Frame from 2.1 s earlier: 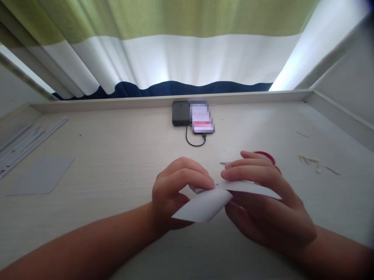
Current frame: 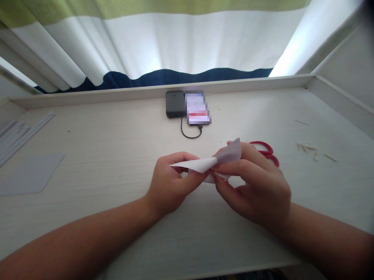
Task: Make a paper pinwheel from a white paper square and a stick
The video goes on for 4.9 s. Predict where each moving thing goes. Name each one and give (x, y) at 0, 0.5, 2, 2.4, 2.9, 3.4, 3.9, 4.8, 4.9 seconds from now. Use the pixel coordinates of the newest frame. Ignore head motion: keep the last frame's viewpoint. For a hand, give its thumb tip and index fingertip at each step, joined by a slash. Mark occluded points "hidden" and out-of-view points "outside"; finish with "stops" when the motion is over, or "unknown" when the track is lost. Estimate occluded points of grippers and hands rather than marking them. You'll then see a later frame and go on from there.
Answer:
white paper pinwheel: (212, 163) (206, 169) (223, 206) (224, 202) (217, 164) (213, 163) (209, 160) (218, 185) (220, 193)
short cotton swab stick: hidden hidden hidden hidden hidden (262, 128) (254, 139) stops
left hand: (215, 173)/(206, 170) (213, 179)/(205, 171) (215, 207)/(223, 200) (219, 205)/(222, 193) (214, 172)/(212, 174) (211, 169)/(209, 169) (207, 165)/(205, 162) (210, 174)/(217, 170) (209, 167)/(218, 176)

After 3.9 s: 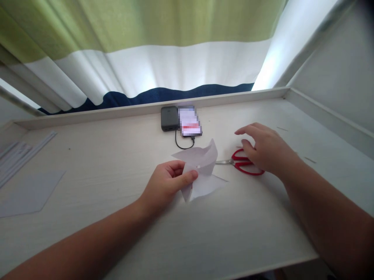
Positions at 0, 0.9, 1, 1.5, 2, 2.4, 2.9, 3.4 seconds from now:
white paper pinwheel: (200, 170) (208, 192) (210, 199) (206, 213) (210, 213) (209, 213) (208, 214) (210, 220)
left hand: (198, 174)/(198, 171) (199, 182)/(207, 178) (198, 176)/(209, 184) (209, 188)/(210, 192) (208, 183)/(210, 185) (209, 185)/(211, 183) (209, 192)/(209, 191) (212, 193)/(210, 199)
right hand: (241, 143)/(235, 135) (219, 171)/(219, 173) (217, 175)/(218, 176) (211, 186)/(212, 188) (214, 183)/(213, 187) (213, 186)/(211, 186) (217, 186)/(212, 187) (214, 190)/(214, 193)

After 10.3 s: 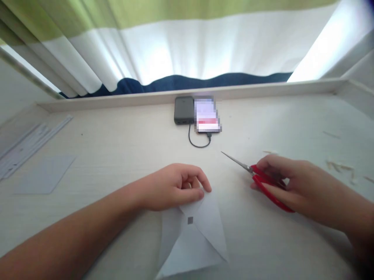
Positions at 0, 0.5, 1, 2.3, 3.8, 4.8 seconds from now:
white paper pinwheel: (192, 222) (198, 189) (200, 189) (208, 200) (219, 198) (217, 200)
red-handled scissors: (259, 177) (258, 160) (257, 163) (266, 167) stops
left hand: (204, 195)/(209, 194) (200, 167)/(201, 160) (203, 170)/(202, 160) (205, 182)/(204, 182) (225, 195)/(222, 198) (222, 202)/(222, 203)
right hand: (255, 183)/(261, 181) (257, 169)/(256, 162) (260, 171)/(259, 162) (234, 193)/(222, 194) (234, 200)/(219, 191) (233, 202)/(224, 197)

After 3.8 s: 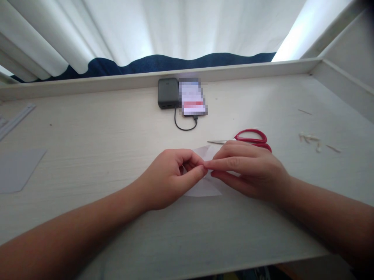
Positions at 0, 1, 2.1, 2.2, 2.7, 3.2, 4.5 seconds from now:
white paper pinwheel: (203, 175) (202, 177) (194, 157) (194, 157) (186, 146) (181, 143) (184, 145)
red-handled scissors: (245, 140) (245, 140) (243, 143) (242, 142) (251, 142) (232, 177) (235, 184)
left hand: (209, 171)/(207, 175) (206, 178)/(207, 179) (191, 171)/(197, 168) (191, 170)/(196, 168) (184, 160)/(189, 158) (181, 158)/(180, 160) (182, 157)/(185, 155)
right hand: (218, 175)/(203, 168) (216, 177)/(208, 173) (252, 149)/(253, 146) (249, 150)/(250, 145) (252, 166)/(242, 164) (248, 216)/(234, 198) (248, 215)/(236, 203)

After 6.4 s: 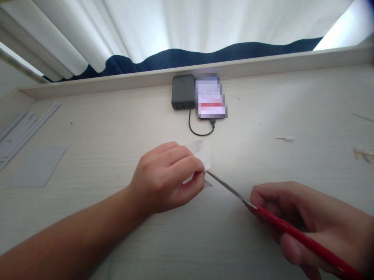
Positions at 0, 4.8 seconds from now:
left hand: (198, 170)/(201, 173) (205, 176)/(211, 176)

